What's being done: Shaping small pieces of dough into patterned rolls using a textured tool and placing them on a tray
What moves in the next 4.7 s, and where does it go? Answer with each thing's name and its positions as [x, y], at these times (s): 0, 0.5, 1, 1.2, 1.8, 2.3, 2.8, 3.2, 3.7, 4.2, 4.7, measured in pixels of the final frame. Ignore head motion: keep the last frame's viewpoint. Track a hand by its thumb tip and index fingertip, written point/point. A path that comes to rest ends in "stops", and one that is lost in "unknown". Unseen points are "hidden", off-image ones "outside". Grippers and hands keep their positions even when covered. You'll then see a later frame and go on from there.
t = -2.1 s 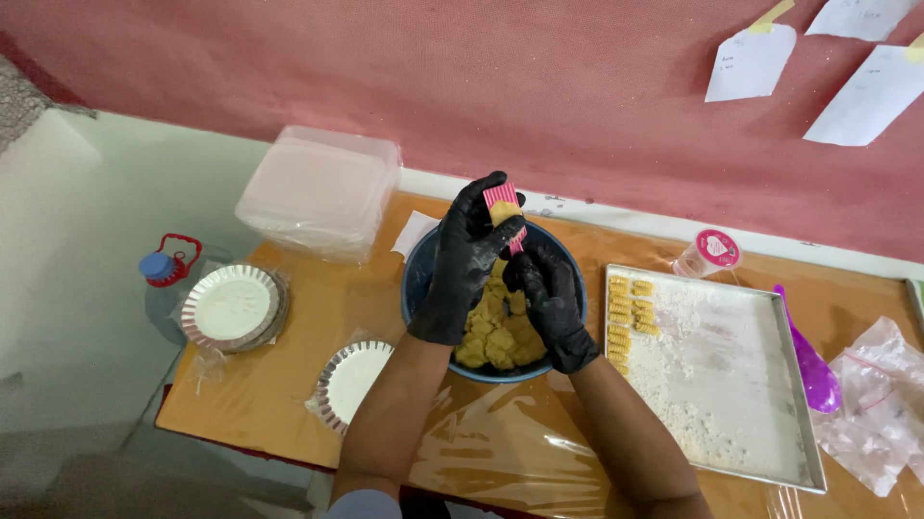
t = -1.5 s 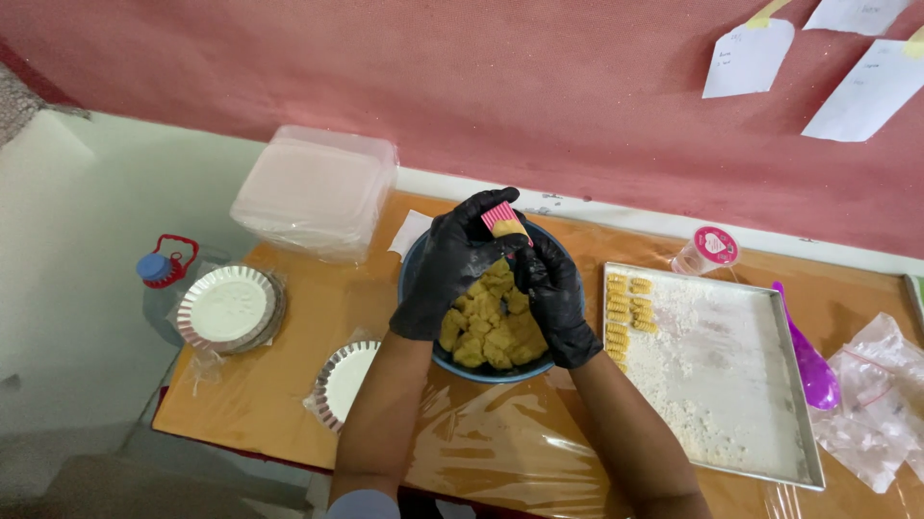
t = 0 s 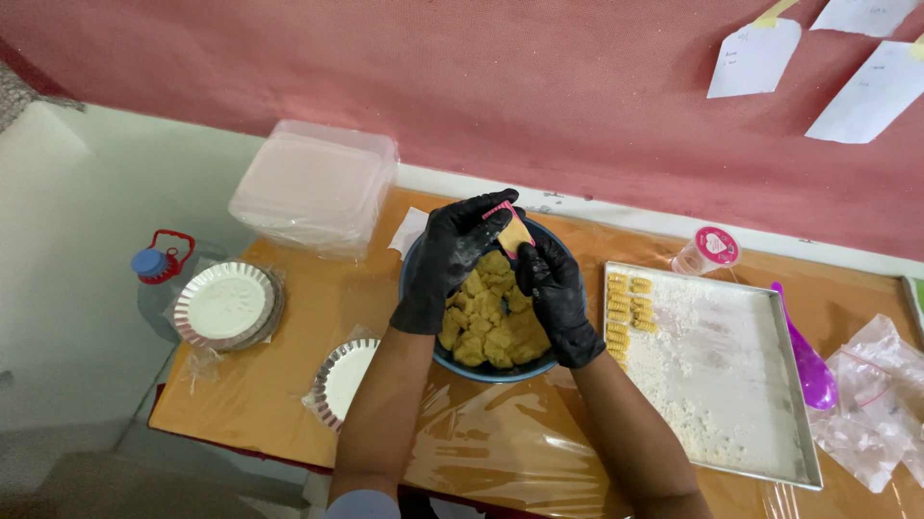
pink ridged paddle: [508, 228] [516, 220] [524, 216] [526, 216] [527, 218] [514, 224] [511, 226] [508, 228] [507, 227] [498, 231] [501, 230]
yellow dough piece: [513, 234] [521, 226] [526, 219] [528, 219] [528, 222] [517, 227] [515, 229] [514, 233] [512, 233] stops
left hand: [513, 217]/[510, 194] [516, 216]/[511, 195] [525, 227]/[520, 217] [537, 230]/[535, 228] [537, 240]/[534, 232] [521, 235]/[507, 176] [522, 232]/[516, 194] [507, 221]/[503, 193] [522, 225]/[515, 193] [519, 226]/[513, 203] [512, 224]/[509, 201]
right hand: [520, 248]/[513, 244] [530, 241]/[524, 238] [539, 248]/[533, 237] [545, 248]/[533, 235] [543, 247]/[535, 226] [554, 247]/[540, 227] [536, 250]/[534, 231] [531, 250]/[528, 236] [526, 251]/[519, 242] [523, 261]/[524, 245] [531, 258]/[532, 243]

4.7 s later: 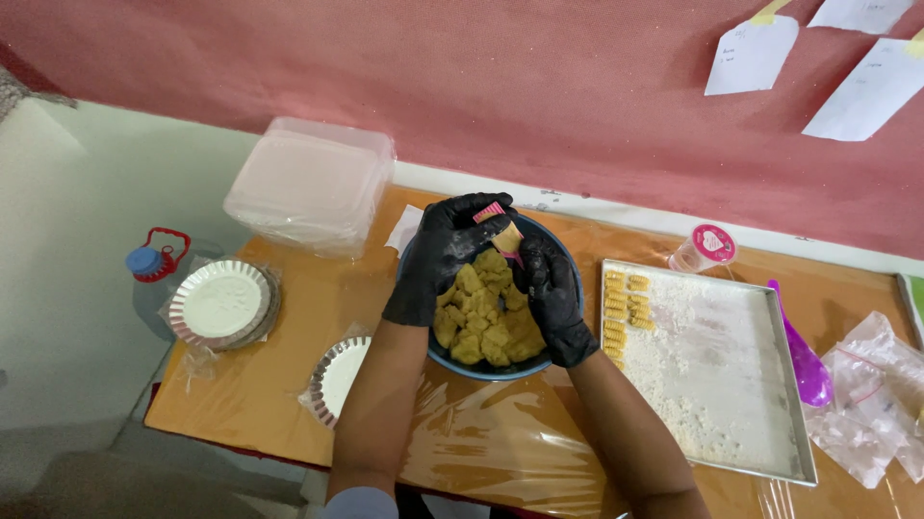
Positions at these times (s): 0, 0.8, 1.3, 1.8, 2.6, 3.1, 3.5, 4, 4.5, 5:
yellow dough piece: [505, 236] [507, 232] [510, 227] [511, 226] [511, 222] [493, 209] [491, 205] [489, 204] [490, 200] [479, 205]
left hand: [509, 222]/[507, 199] [503, 212]/[497, 194] [505, 211]/[502, 194] [507, 206]/[510, 193] [507, 214]/[505, 198] [492, 204]/[486, 178] [495, 201]/[485, 170] [499, 208]/[483, 177] [503, 209]/[489, 185] [490, 196]/[480, 174]
right hand: [528, 256]/[530, 241] [504, 242]/[505, 234] [517, 244]/[515, 235] [517, 239]/[515, 232] [518, 241]/[518, 231] [541, 253]/[529, 242] [521, 251]/[516, 239] [529, 252]/[526, 229] [524, 249]/[521, 231] [514, 253]/[512, 238]

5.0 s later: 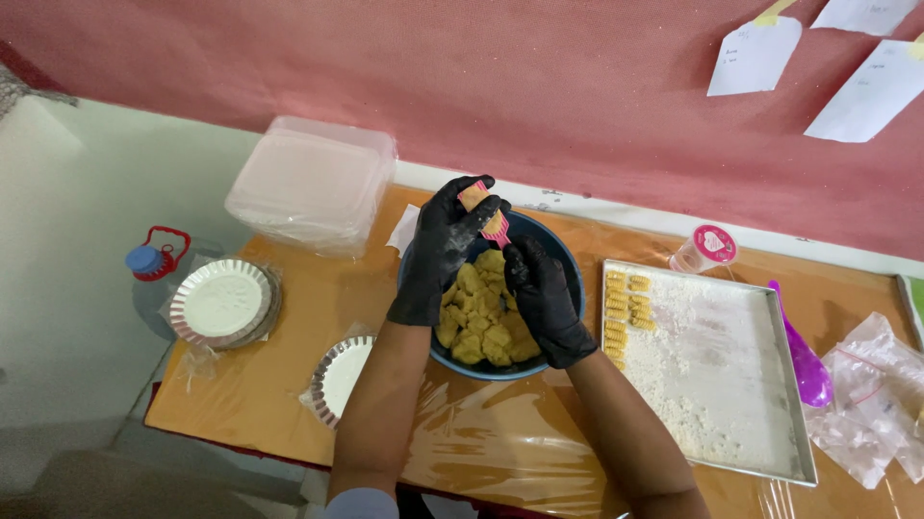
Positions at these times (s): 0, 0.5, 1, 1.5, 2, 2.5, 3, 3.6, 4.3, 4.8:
pink ridged paddle: [489, 219] [488, 222] [486, 215] [490, 215] [491, 211] [495, 212] [504, 207] [501, 207] [498, 207] [495, 212]
yellow dough piece: [481, 205] [476, 205] [476, 203] [482, 203] [486, 202] [489, 202] [502, 200] [497, 199] [494, 200] [488, 199]
left hand: [492, 196]/[482, 173] [498, 197]/[487, 183] [503, 210]/[486, 184] [503, 211]/[485, 172] [511, 218]/[492, 172] [510, 216]/[494, 180] [518, 228]/[488, 157] [517, 225]/[489, 166] [517, 228]/[487, 165] [509, 218]/[482, 171]
right hand: [515, 253]/[513, 238] [511, 257]/[504, 236] [513, 262]/[511, 228] [520, 257]/[511, 239] [517, 247]/[508, 240] [526, 247]/[513, 237] [524, 242]/[519, 220] [524, 244]/[520, 227] [528, 250]/[520, 230] [523, 253]/[519, 241]

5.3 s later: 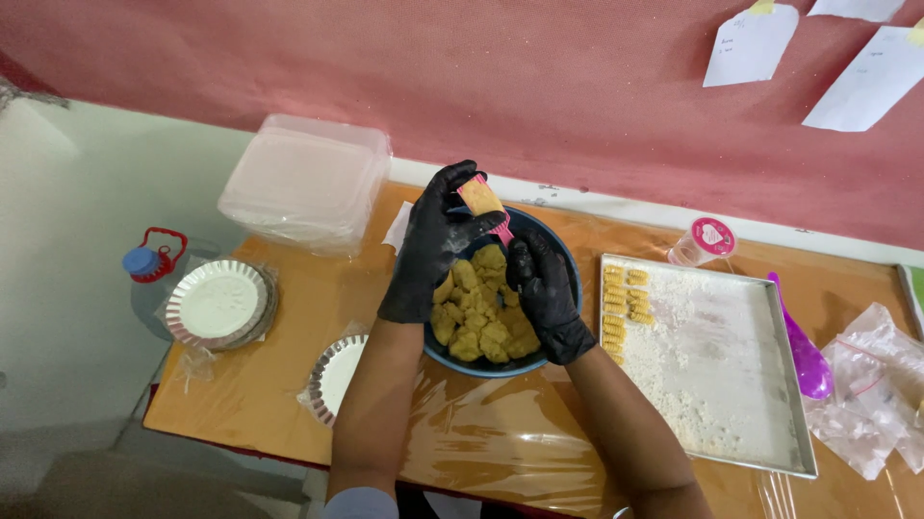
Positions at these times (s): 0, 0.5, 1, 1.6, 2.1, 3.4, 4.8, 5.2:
pink ridged paddle: [487, 209] [486, 213] [482, 215] [480, 220] [484, 215] [477, 216] [653, 339] [665, 324]
yellow dough piece: [481, 198] [475, 196] [460, 195] [468, 204] [462, 194] [461, 198] [630, 345] [634, 321]
left hand: [501, 217]/[473, 165] [494, 206]/[468, 164] [482, 197]/[456, 164] [466, 181]/[448, 157] [487, 196]/[462, 165] [446, 169]/[445, 158] [524, 261]/[514, 238] [517, 256]/[511, 232]
right hand: [520, 254]/[515, 236] [527, 260]/[516, 232] [515, 253]/[506, 247] [516, 252]/[503, 252] [519, 252]/[511, 242] [513, 249]/[507, 259] [686, 321]/[674, 320] [689, 318]/[690, 311]

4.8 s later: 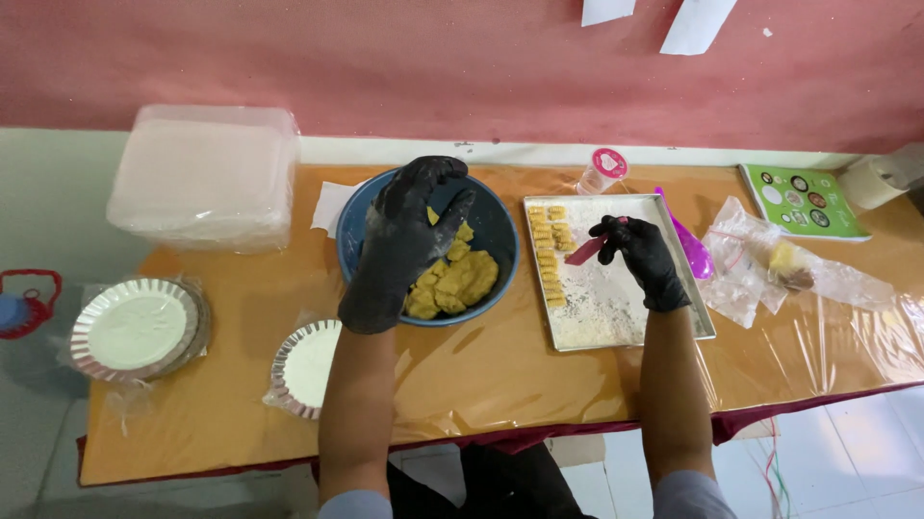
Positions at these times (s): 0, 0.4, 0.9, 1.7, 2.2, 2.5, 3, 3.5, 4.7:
pink ridged paddle: [585, 251] [590, 237] [600, 230] [597, 195] [553, 189] [475, 157] [415, 128] [439, 135] [433, 143]
yellow dough piece: [569, 259] [567, 242] [571, 244] [579, 242] stops
left hand: [473, 190]/[461, 170] [466, 187]/[455, 167] [452, 182]/[440, 158] [456, 197]/[439, 170] [463, 210]/[444, 176] [456, 211]/[450, 199] [424, 178]/[422, 155] [444, 164]/[427, 158] [433, 170]/[421, 164]
right hand: [608, 227]/[598, 230] [608, 226]/[608, 220] [619, 218]/[621, 213] [631, 228]/[622, 214] [579, 223]/[574, 205] [506, 195]/[504, 171] [471, 224]/[471, 194] [442, 230]/[458, 228] [456, 241]/[451, 220]

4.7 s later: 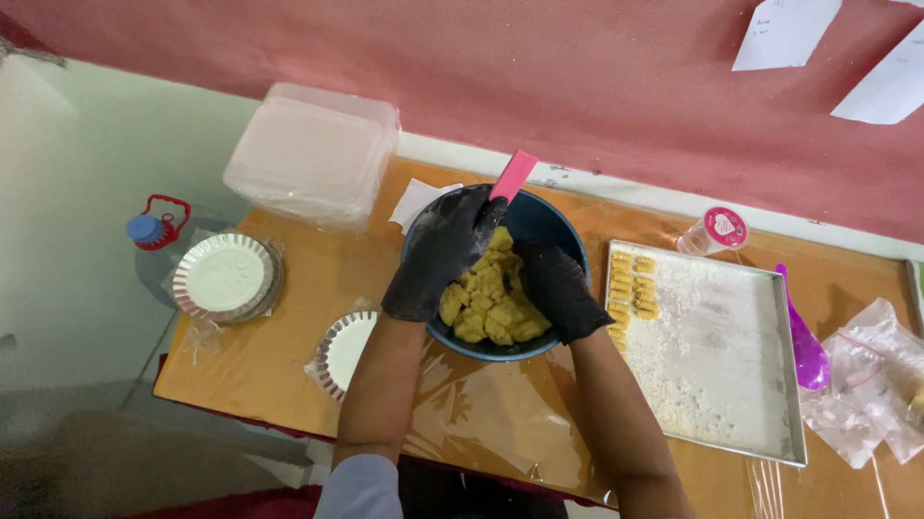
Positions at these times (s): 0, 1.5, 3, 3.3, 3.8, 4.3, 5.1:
pink ridged paddle: [513, 177] [530, 187] [483, 163] [503, 180] [537, 193] [545, 197] [561, 207]
yellow dough piece: hidden [540, 213] [496, 185] [510, 201] [552, 227] [570, 215] [557, 216]
yellow dough scrap: hidden [557, 218] [554, 239] hidden hidden hidden hidden
left hand: [504, 206]/[495, 194] [545, 227]/[539, 202] [503, 192]/[486, 167] [509, 201]/[494, 183] [543, 226]/[539, 210] [538, 239]/[534, 211] [549, 236]/[542, 214]
right hand: [518, 271]/[520, 248] [547, 229]/[561, 206] [550, 238]/[565, 222] [535, 269]/[533, 249] [548, 236]/[561, 213] [576, 221]/[586, 207] [559, 227]/[565, 213]

